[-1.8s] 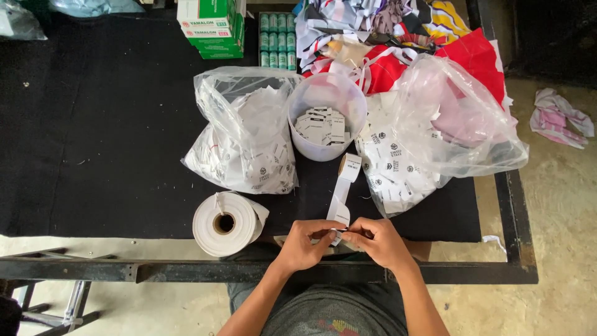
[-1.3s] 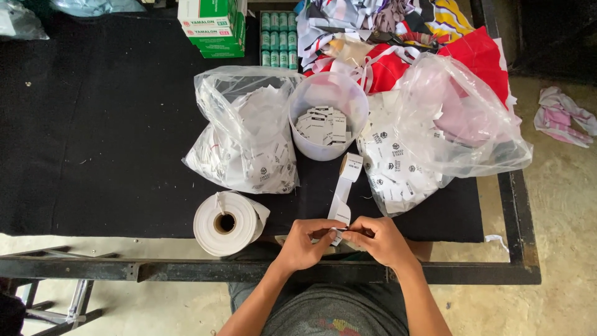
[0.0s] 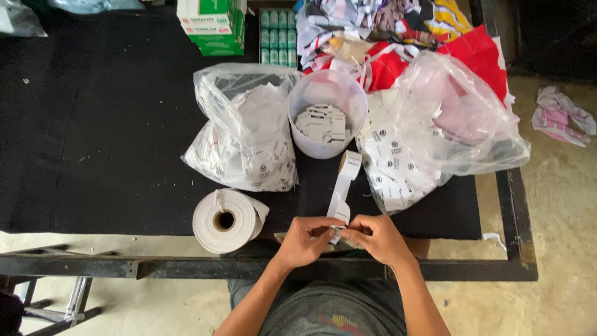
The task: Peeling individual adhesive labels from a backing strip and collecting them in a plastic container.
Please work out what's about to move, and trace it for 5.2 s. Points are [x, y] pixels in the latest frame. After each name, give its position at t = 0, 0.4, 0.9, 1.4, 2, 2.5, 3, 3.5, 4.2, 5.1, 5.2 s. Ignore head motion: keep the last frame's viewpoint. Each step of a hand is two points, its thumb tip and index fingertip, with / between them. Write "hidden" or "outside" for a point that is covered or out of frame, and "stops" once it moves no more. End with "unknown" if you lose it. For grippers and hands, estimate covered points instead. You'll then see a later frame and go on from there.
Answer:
red and green thread snips: [346, 228] [346, 227] [346, 227] [346, 227] [346, 227] [347, 227] [354, 226] [368, 210] hidden [372, 216] [372, 216]
cut white printed label piece: hidden hidden hidden hidden hidden hidden [330, 206] [325, 208] [358, 195] [317, 166] [308, 130]
left hand: [332, 231]/[343, 227] [332, 230]/[345, 224] [332, 232]/[345, 226] [332, 232]/[345, 227] [333, 232]/[346, 226] [332, 231]/[347, 225] [329, 226]/[337, 210] [323, 217]/[327, 208] [322, 223]/[324, 207] [318, 166]/[315, 174] [321, 136]/[317, 133]
right hand: [340, 230]/[346, 240] [339, 231]/[345, 240] [338, 231]/[347, 241] [339, 232]/[346, 240] [339, 230]/[347, 240] [338, 232]/[347, 239] [350, 233]/[357, 234] [360, 217]/[371, 200] [356, 202]/[352, 201] [332, 242]/[329, 243] [331, 248]/[328, 250]

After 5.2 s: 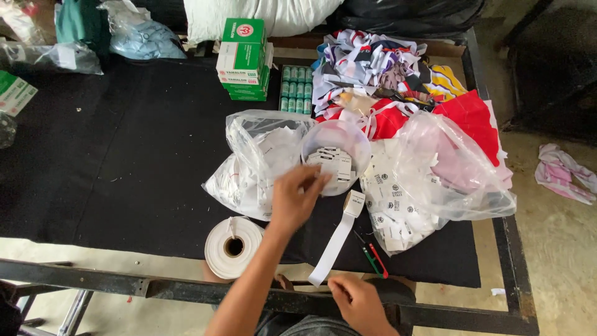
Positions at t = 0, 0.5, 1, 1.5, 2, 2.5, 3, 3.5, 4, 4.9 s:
small roll of white printed label strip: [345, 225] [345, 225] [345, 225] [346, 223] [346, 225] [353, 215] stops
left hand: [329, 178]/[326, 175] [331, 153]/[333, 139] [327, 159]/[330, 159] [334, 199]/[340, 209] [312, 249]/[331, 244] [338, 252]/[338, 246] [334, 254]/[331, 242] [336, 253]/[336, 242] [336, 251]/[339, 243] [337, 252]/[340, 247]
right hand: [332, 284]/[329, 287] [332, 284]/[330, 283] [332, 282]/[330, 281] [335, 277]/[333, 274] [340, 280]/[329, 271] [353, 235]/[351, 243] [346, 235]/[352, 242] [343, 256]/[340, 245] stops

